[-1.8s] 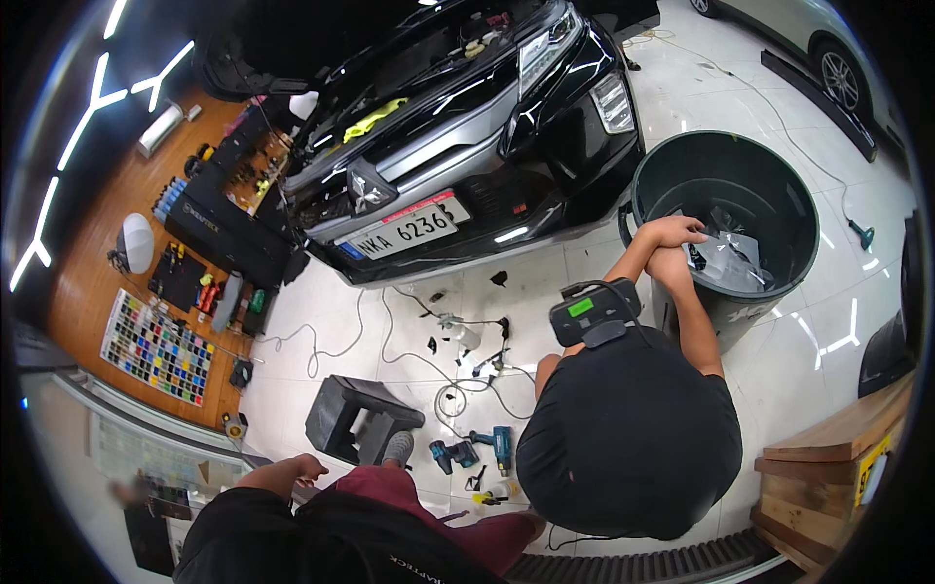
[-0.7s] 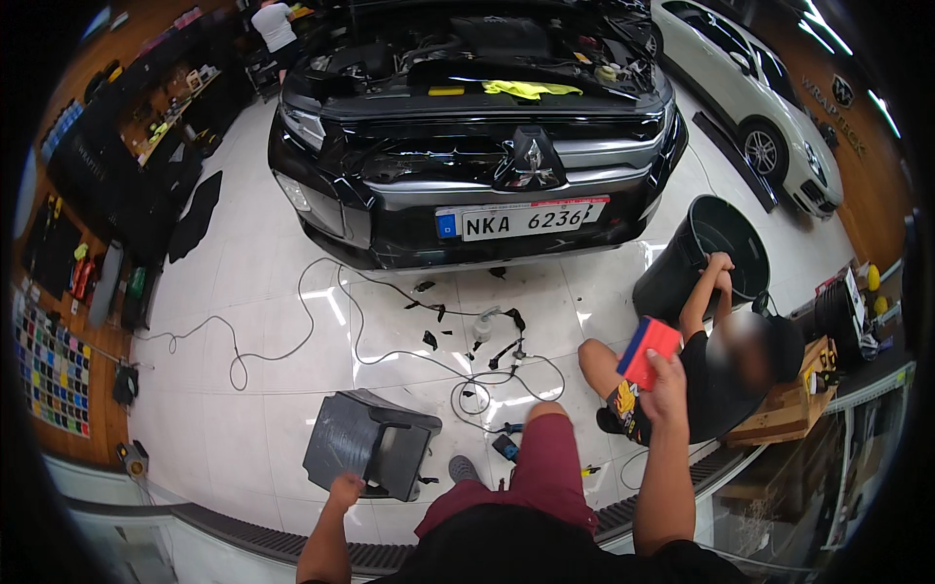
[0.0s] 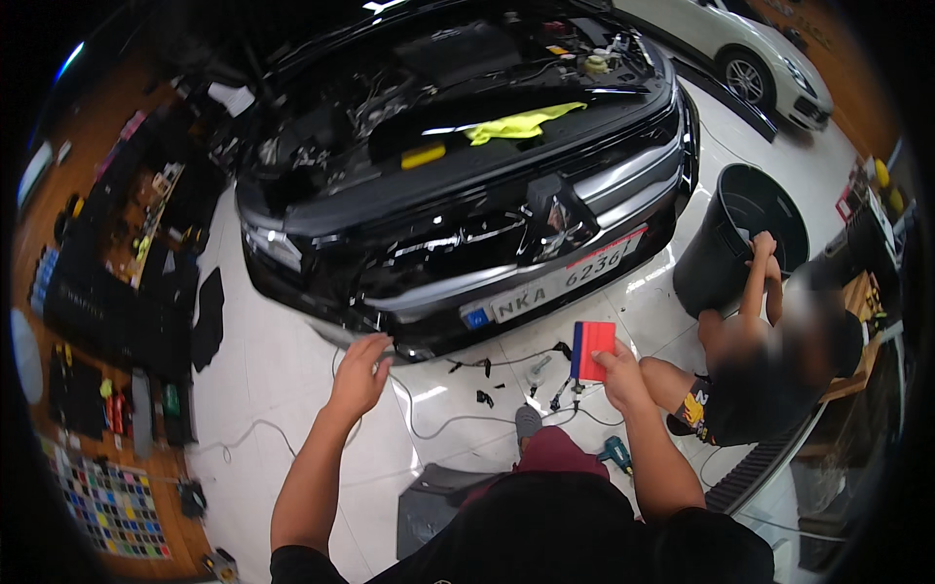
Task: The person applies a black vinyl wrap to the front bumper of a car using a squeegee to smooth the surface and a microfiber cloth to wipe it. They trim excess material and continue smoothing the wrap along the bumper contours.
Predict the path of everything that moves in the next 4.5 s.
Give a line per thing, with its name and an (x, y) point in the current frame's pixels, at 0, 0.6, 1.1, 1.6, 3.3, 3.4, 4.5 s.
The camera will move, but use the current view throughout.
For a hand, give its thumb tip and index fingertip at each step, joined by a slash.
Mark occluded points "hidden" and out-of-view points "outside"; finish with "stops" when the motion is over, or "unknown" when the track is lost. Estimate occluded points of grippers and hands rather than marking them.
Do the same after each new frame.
red squeegee with blue edge: (593, 350) (536, 355) (435, 333) (406, 287) (452, 262) (459, 260) (493, 240)
glossy black vinyl wrap sheet: (443, 255) (443, 255) (461, 249) (449, 255) (472, 245) (476, 243) (462, 248)
left hand: (388, 362)/(389, 342) (517, 218)/(520, 214) (539, 226)/(541, 218) (537, 210)/(545, 207) (540, 215)/(545, 208) (540, 215)/(546, 208) (536, 199)/(544, 200)
right hand: (593, 352)/(589, 336) (536, 356)/(541, 348) (428, 338)/(438, 335) (402, 305)/(410, 281) (441, 281)/(452, 254) (448, 278)/(459, 251) (487, 251)/(499, 231)

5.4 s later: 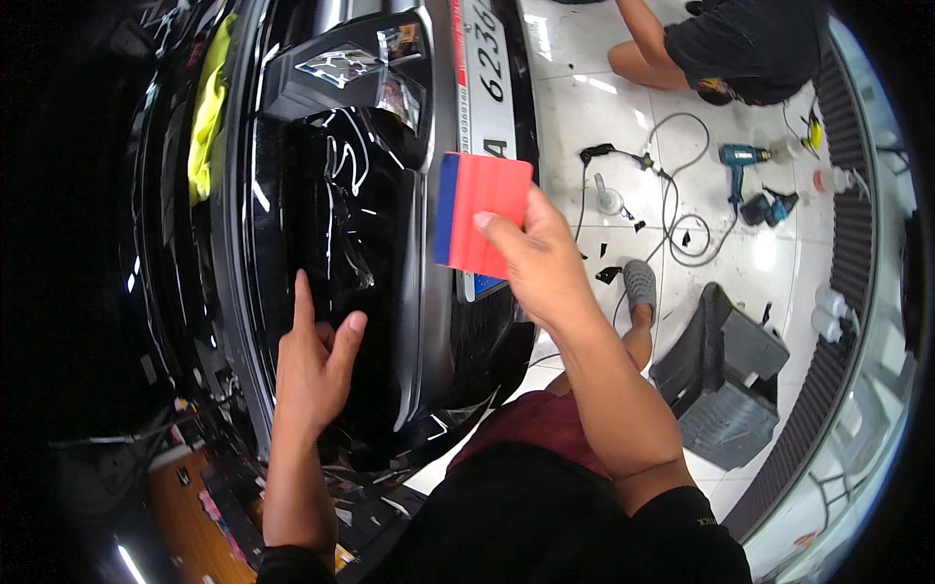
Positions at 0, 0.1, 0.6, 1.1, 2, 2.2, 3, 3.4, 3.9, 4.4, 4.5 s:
red squeegee with blue edge: (482, 215) (494, 202) (474, 200) (416, 176) (422, 337) (425, 315) (431, 175) (366, 353) (356, 279) (441, 253) (444, 253)
glossy black vinyl wrap sheet: (348, 263) (348, 263) (348, 263) (328, 276) (309, 328) (277, 336) (313, 282) (311, 266) (290, 265) stops
left hand: (356, 317)/(299, 280) (349, 300)/(297, 279) (366, 225)/(309, 203) (303, 163)/(301, 131) (311, 326)/(304, 284) (282, 306)/(274, 292) (312, 136)/(288, 136) (311, 129)/(284, 134) (312, 120)/(305, 119) (276, 115)/(283, 107) (280, 114)/(284, 106)
right hand: (480, 208)/(476, 184) (489, 205)/(482, 183) (473, 181)/(463, 176) (381, 124)/(390, 112) (412, 286)/(404, 267) (414, 248)/(417, 231) (411, 121)/(438, 106) (378, 389)/(357, 380) (375, 329)/(345, 303) (385, 199)/(401, 177) (387, 199)/(400, 177)

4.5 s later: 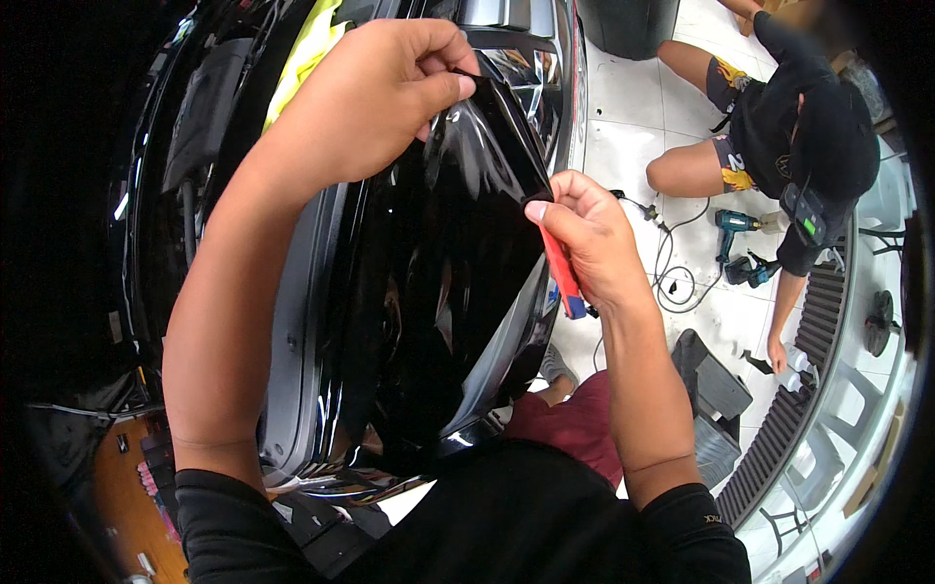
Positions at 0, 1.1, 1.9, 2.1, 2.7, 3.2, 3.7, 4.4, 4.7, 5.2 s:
red squeegee with blue edge: (562, 269) (521, 226) (463, 327) (462, 284) (471, 307) (457, 180) (491, 122) (423, 203) (422, 212) (437, 253)
glossy black vinyl wrap sheet: (460, 255) (435, 264) (442, 277) (436, 275) (432, 281) (422, 293) (430, 291) (429, 329) stops
left hand: (462, 89)/(460, 83) (441, 136)/(464, 88) (451, 129)/(467, 85) (451, 127)/(468, 78) (472, 126)/(471, 77) (434, 112)/(439, 86) (426, 84)/(428, 71) (301, 252)/(300, 235) (286, 344)/(282, 329) (326, 455)/(323, 446)
right hand: (525, 208)/(528, 191) (511, 168)/(518, 168) (472, 366)/(454, 356) (471, 328)/(449, 313) (477, 349)/(454, 336) (461, 238)/(438, 215) (442, 193)/(447, 183) (425, 155)/(431, 151) (435, 197)/(441, 185) (468, 253)/(459, 234)

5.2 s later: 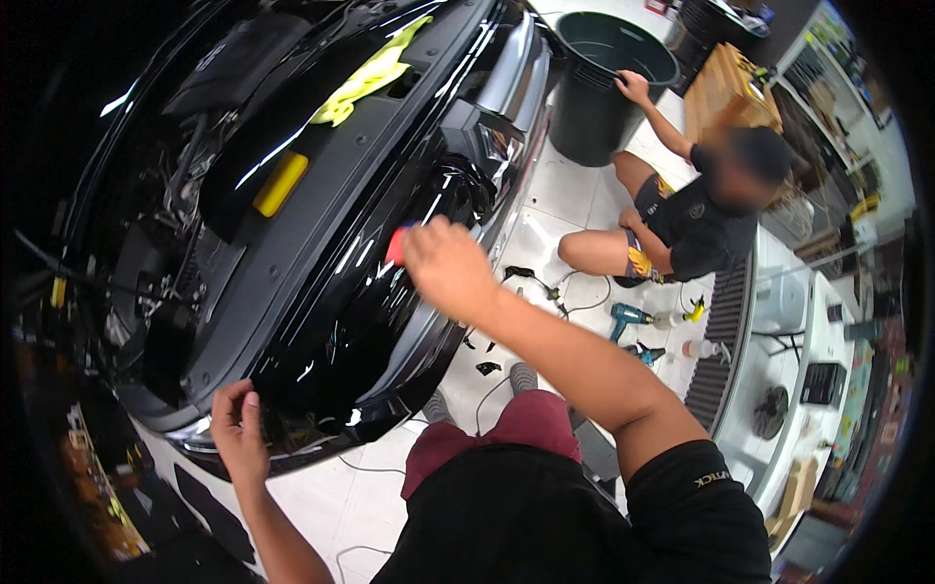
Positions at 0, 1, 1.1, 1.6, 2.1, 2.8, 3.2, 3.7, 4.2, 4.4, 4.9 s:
red squeegee with blue edge: (405, 247) (451, 229) (432, 264) (464, 215) outside (448, 218) (454, 218) (455, 318) (483, 297) (461, 212) (444, 242)
glossy black vinyl wrap sheet: (373, 299) (373, 299) (373, 299) (369, 315) (377, 331) (368, 393) (359, 389) (379, 361) (371, 349) (367, 359) (419, 334)
left hand: (252, 396)/(250, 388) (308, 411)/(272, 402) (301, 408)/(267, 396) (294, 403)/(282, 394) (351, 444)/(348, 438) (311, 417)/(314, 405) (290, 428)/(302, 397) (292, 436)/(297, 420) (309, 441)/(306, 424) (312, 451)/(311, 427) (422, 489)/(425, 451)
right hand: (427, 254)/(425, 239) (442, 215)/(450, 221) (436, 229)/(446, 233) (455, 209)/(456, 209) outside (443, 214)/(451, 214) (454, 213)/(452, 213) (435, 292)/(434, 304) (477, 275)/(471, 269) (462, 211)/(462, 205) (434, 239)/(438, 237)

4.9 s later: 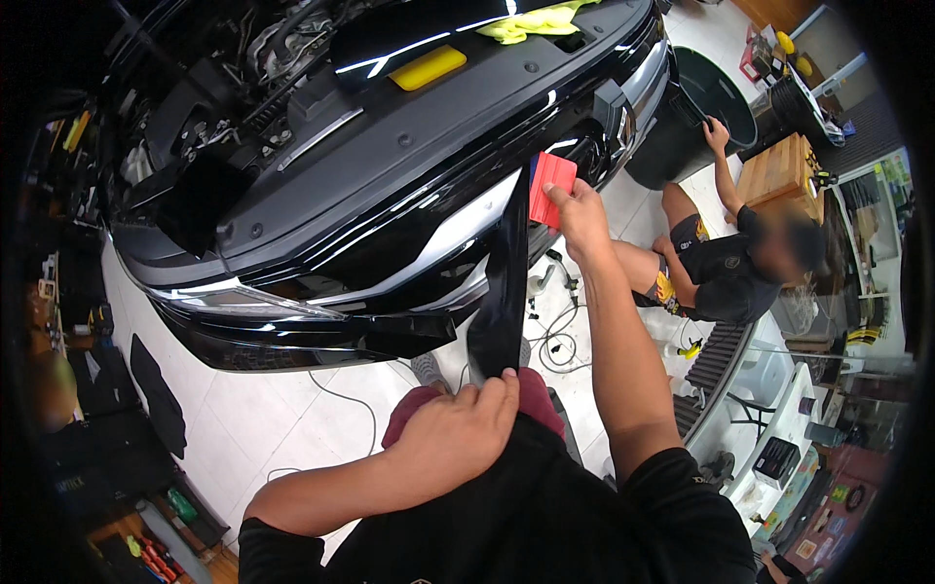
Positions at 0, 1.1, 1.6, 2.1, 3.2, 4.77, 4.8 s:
red squeegee with blue edge: (551, 191) (480, 237) (508, 232) (475, 238) (485, 231) (453, 235) (465, 227)
glossy black vinyl wrap sheet: (507, 263) (439, 275) (438, 269) (439, 273) (450, 259) (455, 248) (448, 247)
left hand: (477, 418)/(497, 377) (359, 330)/(352, 317) (344, 337)/(347, 322) (355, 373)/(345, 360) (389, 305)/(376, 279) (376, 298)/(370, 288) (372, 298)/(366, 290)
right hand: (545, 184)/(545, 185) (482, 235)/(491, 234) (512, 228)/(522, 225) (476, 231)/(482, 233) (490, 229)/(488, 225) (478, 246)/(467, 223) (490, 242)/(479, 218)

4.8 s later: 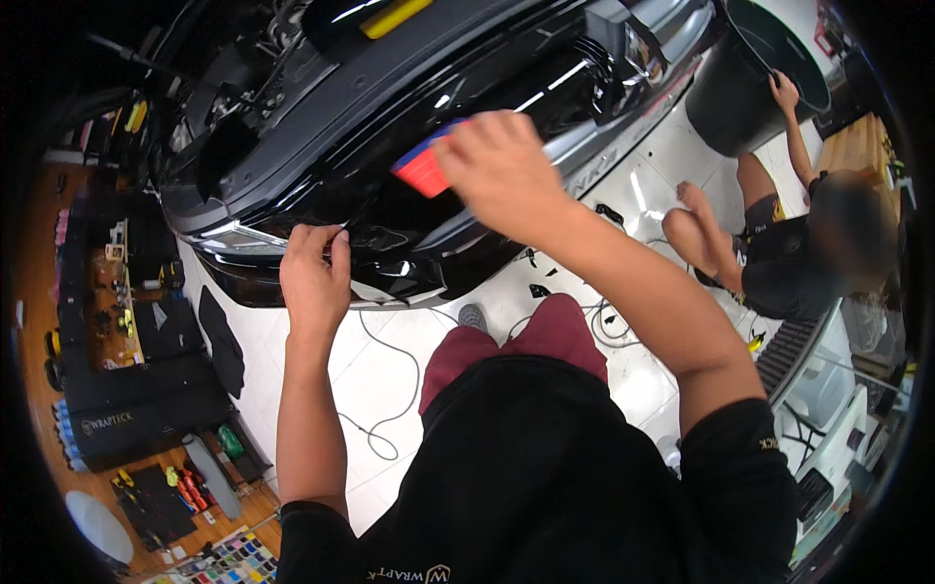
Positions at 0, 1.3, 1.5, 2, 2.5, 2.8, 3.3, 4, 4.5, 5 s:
red squeegee with blue edge: (432, 159) (538, 290) (547, 305) (558, 331) (536, 233) (450, 181) (456, 179) (517, 92) (613, 54) (678, 369)
glossy black vinyl wrap sheet: (424, 182) (434, 172) (427, 164) (404, 169) (442, 177) (452, 168) (477, 142) stops
left hand: (344, 234)/(343, 226) (381, 253)/(384, 237) (391, 265)/(396, 247) (354, 264)/(355, 234) (336, 250)/(335, 243) (353, 235)/(341, 207) (380, 221)/(372, 203) (519, 404)/(515, 392) (438, 333)/(437, 304) outside
right hand: (463, 176)/(447, 149) (561, 272)/(558, 238) (573, 282)/(565, 249) (573, 313)/(573, 286) (534, 263)/(533, 245) (453, 206)/(434, 186) (453, 199)/(431, 171) (545, 112)/(523, 93) (628, 78)/(627, 61) (809, 381)/(815, 393)

